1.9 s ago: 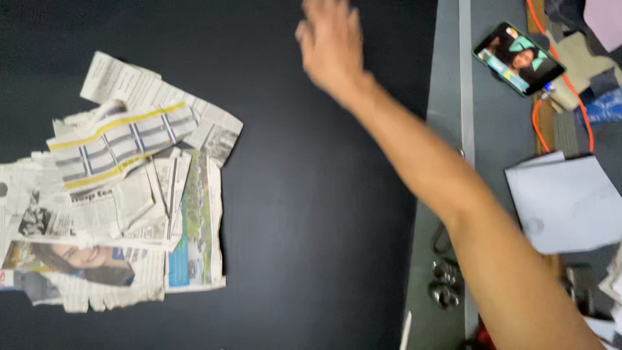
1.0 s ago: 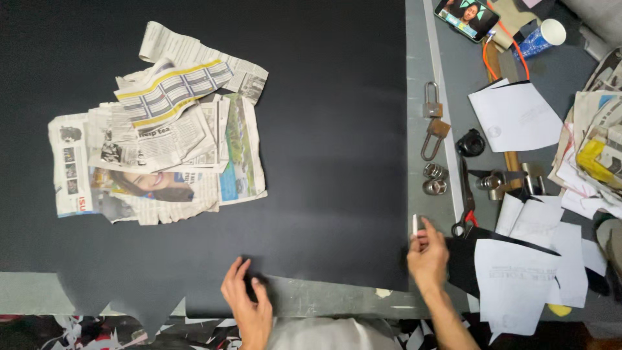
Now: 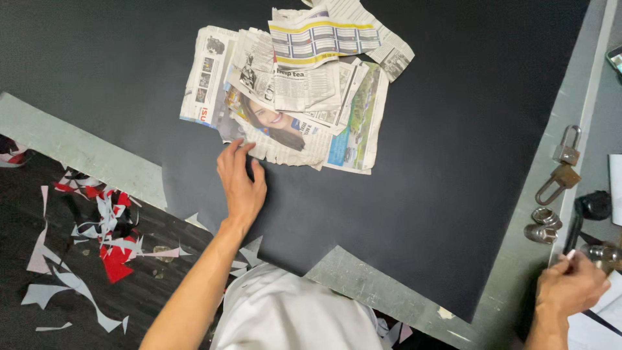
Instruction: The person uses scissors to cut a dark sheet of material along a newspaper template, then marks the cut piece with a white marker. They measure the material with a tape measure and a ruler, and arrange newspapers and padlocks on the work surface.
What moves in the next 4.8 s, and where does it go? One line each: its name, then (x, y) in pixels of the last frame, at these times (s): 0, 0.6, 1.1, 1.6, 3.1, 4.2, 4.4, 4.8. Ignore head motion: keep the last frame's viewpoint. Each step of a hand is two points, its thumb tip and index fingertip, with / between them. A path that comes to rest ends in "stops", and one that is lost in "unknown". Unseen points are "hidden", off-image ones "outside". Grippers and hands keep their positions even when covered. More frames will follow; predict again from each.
stack of newspaper pieces: (292, 89) (299, 90) (297, 86) (295, 85) (284, 82) (326, 47) stops
newspaper template sheet with car ad: hidden hidden hidden hidden (400, 113) (406, 223) (395, 224) (390, 220)
white marker stick: (570, 256) (545, 273) stops
left hand: (255, 162)/(250, 144) (254, 109)/(235, 103) (244, 88)/(239, 87) (224, 74)/(213, 70) (297, 151)/(273, 112) (353, 211)/(356, 191) (338, 222)/(345, 207) (337, 216)/(341, 203)
right hand: (562, 267)/(567, 258) (521, 217)/(530, 212) (522, 209)/(532, 206) (526, 231)/(548, 231) (444, 156)/(462, 126) (424, 263)/(444, 257) (388, 259)/(434, 244) (417, 238)/(416, 232)

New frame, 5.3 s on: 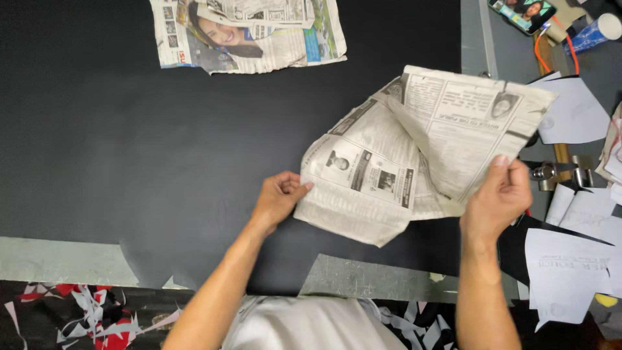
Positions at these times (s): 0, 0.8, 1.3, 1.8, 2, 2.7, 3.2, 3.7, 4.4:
stack of newspaper pieces: (250, 29) (250, 29) (250, 29) outside outside (206, 1) outside outside outside
newspaper template sheet with car ad: (413, 156) (263, 154) (322, 117) (303, 109) (305, 106) (306, 115) (303, 107) stops
white marker stick: (498, 195) (498, 195) (498, 195) (498, 195) (498, 195) (498, 195) (498, 195) (498, 195) (476, 166)
left hand: (309, 185)/(306, 186) (151, 230)/(154, 222) (347, 242)/(346, 221) (244, 76)/(229, 46) (245, 59)/(233, 35) (199, 26)/(180, 6) (285, 23)/(290, 5) (278, 62)/(273, 34) (274, 126)/(256, 100)
right hand: (499, 158)/(490, 159) (458, 120)/(468, 111) (461, 92)/(452, 75) (326, 157)/(338, 132) (344, 155)/(353, 129) (355, 153)/(354, 127) (357, 142)/(358, 117) (347, 134)/(349, 110) (487, 163)/(495, 152)

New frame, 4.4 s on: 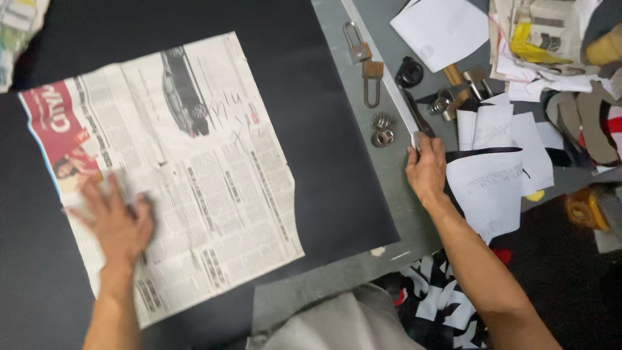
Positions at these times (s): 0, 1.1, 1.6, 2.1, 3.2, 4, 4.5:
white marker stick: (414, 142) hidden (364, 219) (335, 208) (402, 181) (307, 183) (305, 188)
black tape measure: (409, 73) (482, 95) (329, 221) (275, 240) (212, 198) (217, 197) (219, 200)
left hand: (149, 197)/(117, 172) (221, 183)/(189, 160) (319, 207)/(330, 201) (287, 241)/(270, 219) (224, 195)/(222, 191) stops
right hand: (412, 152)/(417, 137) (458, 107)/(486, 85) (339, 233)/(327, 197) (319, 220)/(318, 214) (402, 185)/(398, 173) (310, 187)/(302, 178) (307, 185)/(302, 178)

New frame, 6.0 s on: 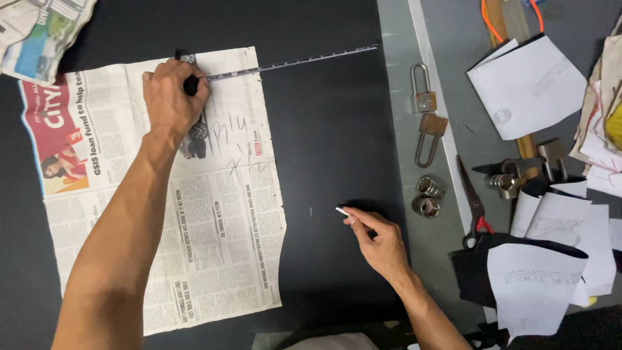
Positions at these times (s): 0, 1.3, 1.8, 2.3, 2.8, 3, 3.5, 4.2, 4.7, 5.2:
newspaper template sheet with car ad: (167, 194) (167, 194) (167, 194) (167, 194) (167, 194) (167, 194) (167, 194) (167, 194) (149, 213) (165, 214)
white marker stick: (345, 213) (299, 77) (305, 83) (304, 81) (303, 81) (303, 78) (333, 174) (363, 321) (433, 305) hidden
black tape measure: (190, 85) (207, 82) (206, 81) (203, 81) (206, 81) (203, 77) (219, 181) outside (418, 348) outside
left hand: (204, 82)/(201, 78) (220, 81)/(220, 79) (219, 83)/(219, 80) (218, 84)/(218, 81) (220, 84)/(220, 80) (218, 81)/(218, 76) (243, 173)/(244, 171) outside/(322, 337) (204, 303)/(157, 279) (221, 305)/(175, 277)
right hand: (351, 219)/(346, 206) (304, 82)/(299, 71) (308, 87)/(303, 77) (308, 84)/(303, 75) (308, 81)/(304, 76) (307, 77)/(303, 70) (341, 184)/(333, 170) (362, 325)/(348, 306) (402, 329)/(427, 303) (411, 263)/(430, 242)

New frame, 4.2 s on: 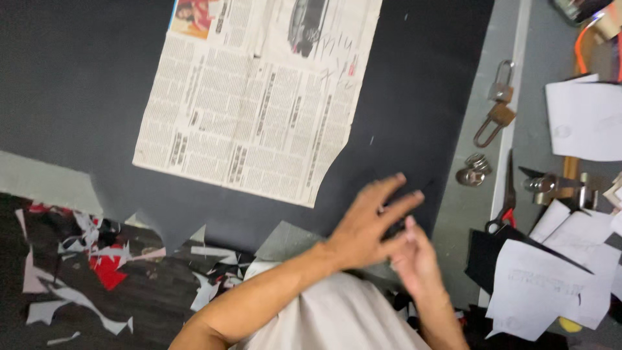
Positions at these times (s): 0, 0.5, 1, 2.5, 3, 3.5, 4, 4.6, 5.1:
newspaper template sheet with car ad: (255, 80) (248, 92) (265, 93) (265, 108) (256, 96) stops
white marker stick: (410, 224) (471, 232) hidden hidden (391, 153) (509, 84) (377, 104) (201, 130) (463, 173)
black tape measure: (391, 222) (455, 254) (462, 255) stops
brown padlock: (497, 122) (497, 122) (497, 122) (301, 183) (299, 178) stops
silver padlock: (502, 85) (502, 85) (502, 85) (502, 85) (502, 85) (502, 85) (489, 73) (194, 152) (206, 173)
left hand: (398, 228)/(403, 188) (273, 179)/(244, 143) (287, 184)/(258, 147) (283, 190)/(256, 154) (280, 184)/(254, 151) (260, 167)/(243, 142) (185, 161)/(186, 137) (161, 158)/(168, 141) (224, 112)/(216, 85)
right hand: (411, 224)/(398, 212) (436, 249)/(464, 231) (465, 188)/(487, 173) (292, 179)/(304, 159) (375, 179)/(385, 159) (482, 106)/(503, 84) (469, 83)/(490, 70) (203, 166)/(199, 138) (451, 167)/(464, 155)

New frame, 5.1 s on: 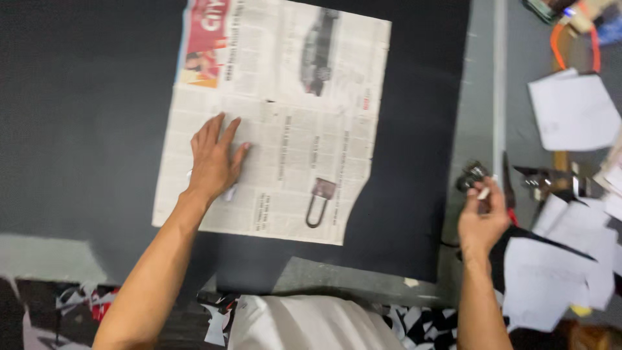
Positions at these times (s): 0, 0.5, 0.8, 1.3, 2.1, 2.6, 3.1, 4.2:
white marker stick: (484, 192) (533, 202) hidden hidden hidden hidden hidden hidden
ridged metal socket: (476, 171) (476, 171) (481, 175) (458, 172) (279, 89) (283, 79) (276, 73) (219, 51)
hex metal socket: (466, 183) (466, 183) (477, 193) (456, 192) (288, 89) (313, 112) (373, 65) (371, 57)
left hand: (244, 147)/(234, 120) (297, 90)/(289, 66) (297, 87)/(288, 59) (290, 87)/(288, 60) (285, 111)/(291, 79) (289, 91)/(282, 73) (281, 79)/(274, 59) (205, 5)/outside
right hand: (472, 188)/(483, 176) (527, 200)/(526, 193) (459, 188)/(496, 171) (452, 176)/(455, 168) (283, 96)/(286, 80) (296, 120)/(305, 101) (353, 70)/(365, 47) (439, 161)/(450, 146)

